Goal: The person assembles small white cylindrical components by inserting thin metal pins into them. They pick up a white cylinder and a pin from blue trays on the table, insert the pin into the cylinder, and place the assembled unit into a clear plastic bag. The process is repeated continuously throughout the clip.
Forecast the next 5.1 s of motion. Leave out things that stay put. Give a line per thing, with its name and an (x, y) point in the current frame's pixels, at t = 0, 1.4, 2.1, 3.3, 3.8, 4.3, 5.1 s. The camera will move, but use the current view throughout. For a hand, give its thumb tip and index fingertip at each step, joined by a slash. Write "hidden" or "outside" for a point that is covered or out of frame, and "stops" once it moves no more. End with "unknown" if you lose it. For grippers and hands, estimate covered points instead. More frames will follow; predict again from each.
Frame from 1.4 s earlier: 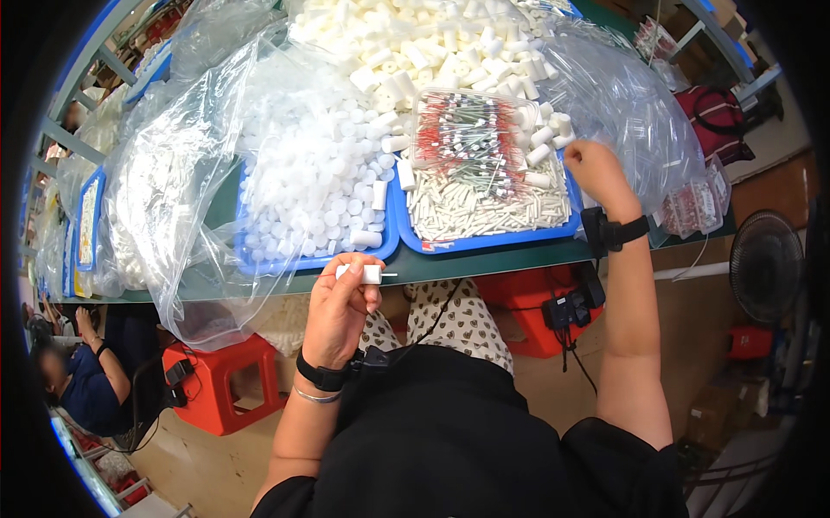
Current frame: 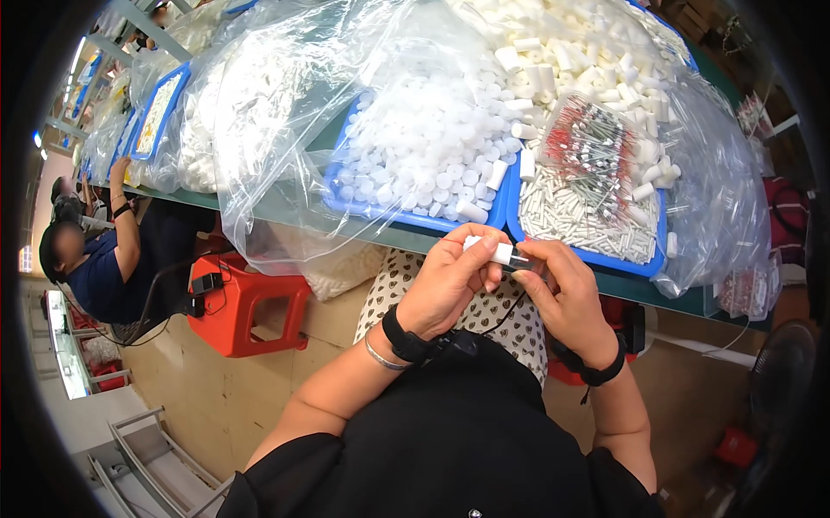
white cylinder assembly with pin: (493, 251) (498, 280) (504, 274) (509, 262) (502, 263) (504, 258) (499, 251)
clear plastic tube: (517, 259) hidden hidden (514, 269) (508, 273) (511, 268) (506, 263)
left hand: (490, 234)/(504, 243) (494, 247)/(530, 236) (497, 240)/(535, 237) (485, 234)/(520, 226) (487, 226)/(526, 226) (477, 219)/(524, 225) (472, 216)/(514, 223)
right hand: (521, 276)/(527, 251) (500, 279)/(505, 262) (507, 273)/(511, 254) (500, 268)/(506, 252) (516, 254)/(491, 272) (521, 241)/(494, 271) (518, 240)/(493, 263)

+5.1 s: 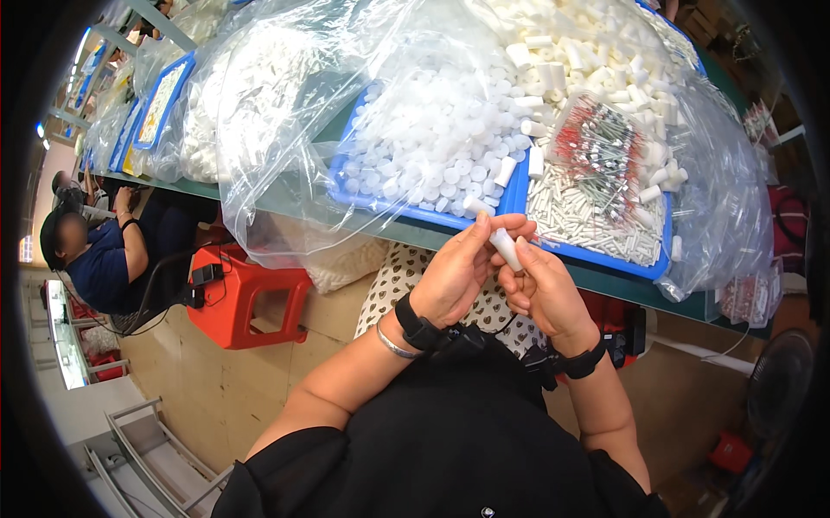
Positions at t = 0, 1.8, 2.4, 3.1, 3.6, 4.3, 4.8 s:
white cylinder assembly with pin: (506, 249) (348, 133) stops
clear plastic bag of assembled units: (272, 129) (268, 112) (255, 111) (272, 111) (272, 109) (282, 108) (282, 108)
left hand: (479, 213)/(520, 221) (253, 62)/(279, 38) (236, 167)/(178, 163) (222, 164)/(232, 163) (210, 153)/(204, 119) (444, 269)/(459, 226) (485, 180)/(490, 158)
right hand: (525, 238)/(499, 260) (616, 249)/(612, 235) outside (392, 15)/(395, 24) (378, 47)/(361, 35) (549, 166)/(535, 146) (622, 222)/(619, 212)

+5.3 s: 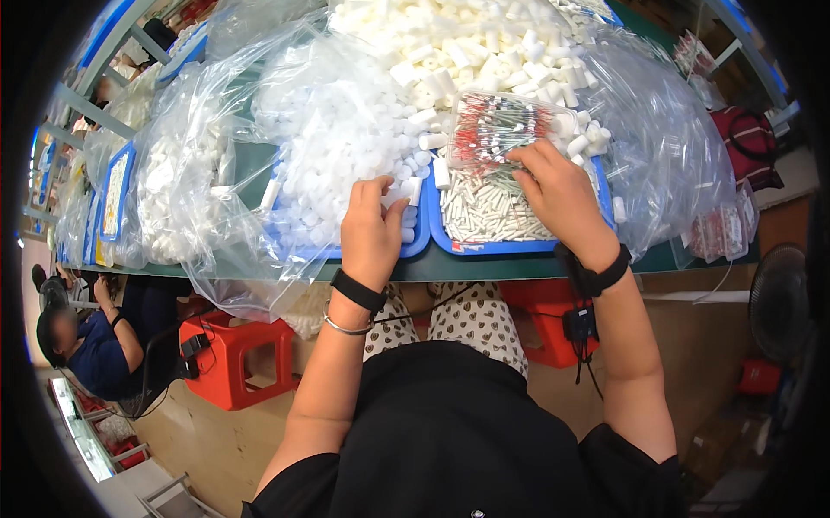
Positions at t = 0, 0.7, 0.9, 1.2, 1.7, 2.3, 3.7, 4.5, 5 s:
translucent round cap: hidden (442, 320) (456, 300) (459, 307) (490, 294) (341, 215) (453, 245) (459, 225) (438, 233)
thin metal pin with red wire: hidden hidden hidden hidden hidden hidden hidden (483, 219) (475, 233)
left hand: (398, 204)/(390, 183) (444, 334)/(450, 312) (455, 316)/(462, 299) (459, 320)/(469, 306) (488, 304)/(505, 284) (330, 218)/(345, 198) (443, 246)/(456, 230) (441, 222)/(459, 209) (428, 235)/(439, 219)
right hand: (523, 175)/(518, 163) (448, 354)/(443, 357) (400, 315)/(392, 319) (407, 316)/(405, 318) (422, 331)/(423, 333) (435, 385)/(430, 372) (522, 151)/(526, 146) (507, 219)/(502, 208) (497, 241)/(496, 228)

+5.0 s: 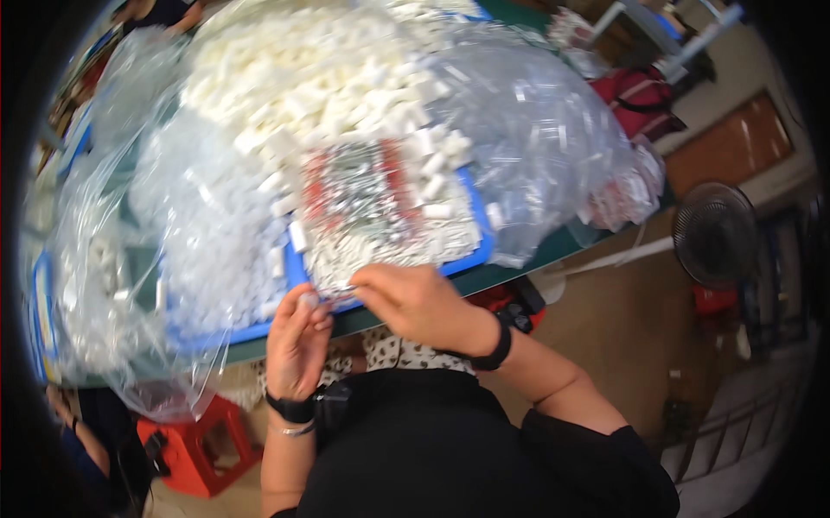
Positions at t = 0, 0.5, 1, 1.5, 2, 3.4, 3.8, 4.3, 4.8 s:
translucent round cap: (309, 300) (313, 302) (310, 300) (307, 300) (324, 296) (338, 299) (335, 300) (320, 298) (296, 296)
thin metal pin with red wire: (337, 295) (349, 297) (347, 296) (348, 294) (362, 293) (345, 298) (340, 301) (327, 301) (317, 298)
left hand: (298, 306)/(307, 285) (295, 303)/(306, 284) (290, 301)/(306, 281) (288, 302)/(302, 281) (303, 297)/(322, 277) (325, 302)/(345, 290) (321, 304)/(348, 297) (300, 303)/(321, 290) (279, 298)/(297, 278)
right hand: (362, 297)/(357, 284) (365, 304)/(367, 291) (364, 307)/(367, 295) (364, 304)/(371, 301) (377, 299)/(381, 290) (353, 304)/(354, 300) (348, 306)/(345, 301) (336, 309)/(339, 305) (330, 263)/(332, 252)

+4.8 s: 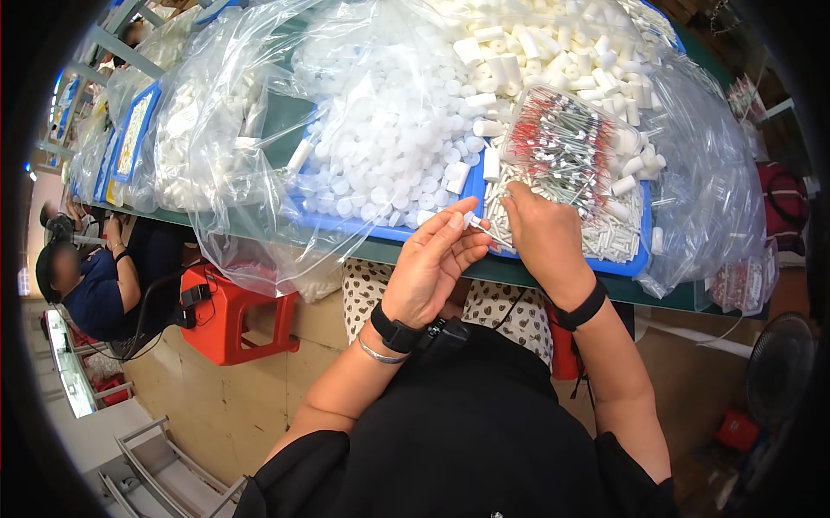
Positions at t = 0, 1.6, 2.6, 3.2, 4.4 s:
translucent round cap: (467, 219) (500, 237) (489, 229) (511, 258) (519, 266)
thin metal pin with red wire: (488, 231) (511, 245) (509, 247) (527, 276) hidden
thin white sleeve: hidden (521, 251) (510, 247) (529, 280) hidden
white foam cylinder: hidden hidden (637, 200) (542, 264) (527, 284)
left hand: (453, 213)/(472, 202) (497, 241)/(505, 223) (479, 225)/(496, 217) (510, 267)/(521, 252) (512, 268)/(524, 253)
right hand: (508, 204)/(513, 195) (512, 252)/(517, 246) (639, 208)/(641, 193) (556, 258)/(533, 248) (537, 283)/(538, 275)

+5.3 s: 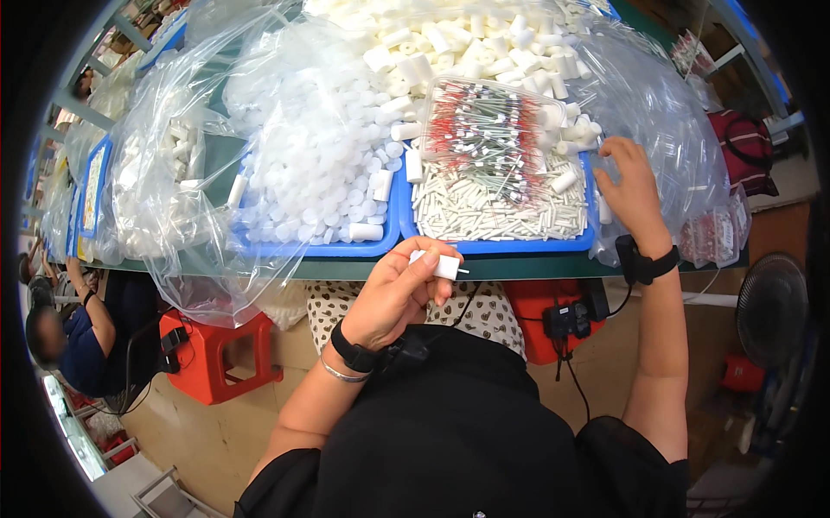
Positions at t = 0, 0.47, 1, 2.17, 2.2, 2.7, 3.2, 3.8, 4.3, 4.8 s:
white foam cylinder: (445, 267) (450, 263) (436, 252) (445, 279) (447, 278) (436, 260) (444, 230) (434, 241) (429, 249) (424, 252)
clear plastic tube: hidden (478, 264) (457, 254) hidden hidden hidden hidden hidden (438, 255) (434, 260)
left hand: (433, 251)/(453, 258) (434, 244)/(451, 248) (421, 242)/(435, 236) (428, 255)/(466, 235) (430, 253)/(468, 232) (415, 234)/(453, 213) (406, 211)/(451, 189) (400, 220)/(436, 201) (396, 227)/(439, 207) (392, 221)/(439, 205)
right hand: (605, 171)/(607, 154) (484, 276)/(483, 247) (462, 271)/(461, 243) (450, 286)/(448, 264) (448, 283)/(446, 261) (436, 263)/(436, 242) (437, 240)/(436, 212) (428, 251)/(421, 230) (422, 255)/(420, 243) (432, 233)/(412, 263)

